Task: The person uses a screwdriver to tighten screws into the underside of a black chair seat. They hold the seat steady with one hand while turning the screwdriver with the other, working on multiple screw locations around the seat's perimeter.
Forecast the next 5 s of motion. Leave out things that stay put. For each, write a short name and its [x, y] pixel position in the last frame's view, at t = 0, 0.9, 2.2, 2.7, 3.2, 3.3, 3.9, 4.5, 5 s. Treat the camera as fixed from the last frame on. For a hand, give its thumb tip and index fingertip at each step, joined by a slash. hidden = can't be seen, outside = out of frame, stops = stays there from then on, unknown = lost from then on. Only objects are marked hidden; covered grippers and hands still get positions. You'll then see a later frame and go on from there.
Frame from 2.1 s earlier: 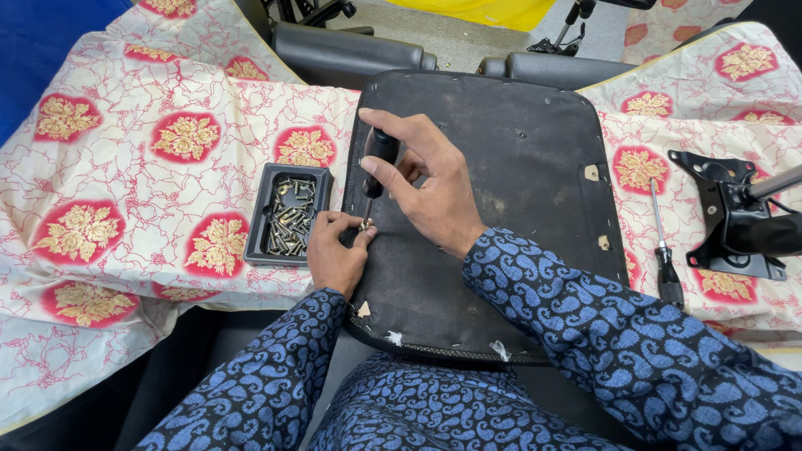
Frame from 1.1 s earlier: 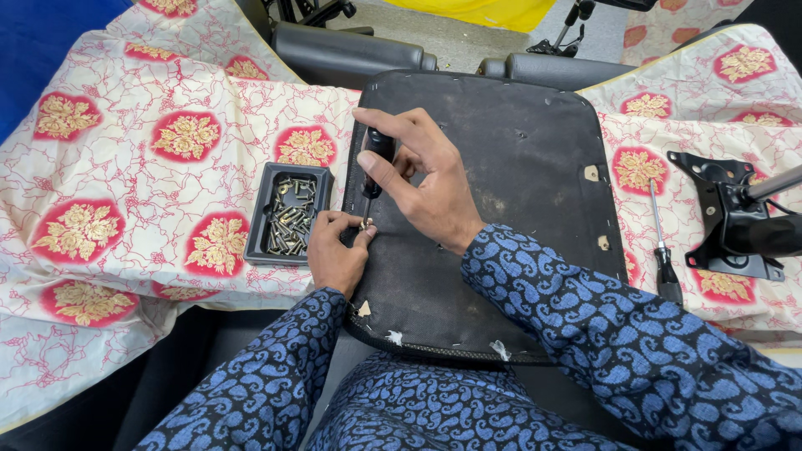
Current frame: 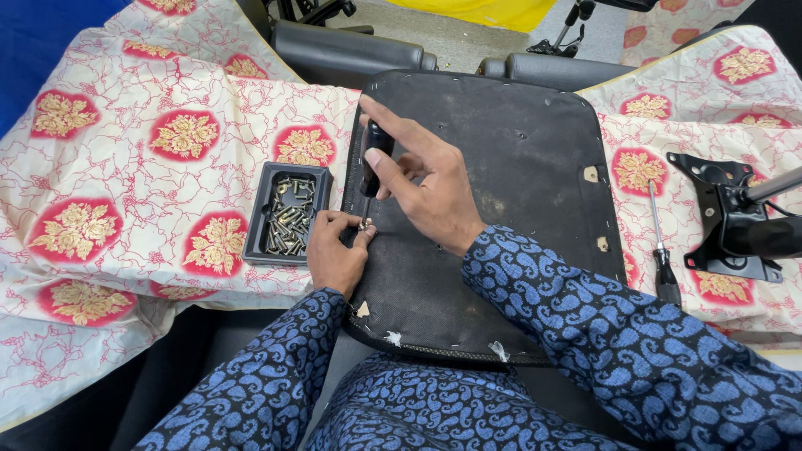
right hand: [373, 159]/[366, 107] [382, 159]/[370, 103] [357, 177]/[372, 98] [369, 159]/[364, 112] [377, 159]/[364, 121] [369, 164]/[362, 131] [364, 156]/[359, 122] stops

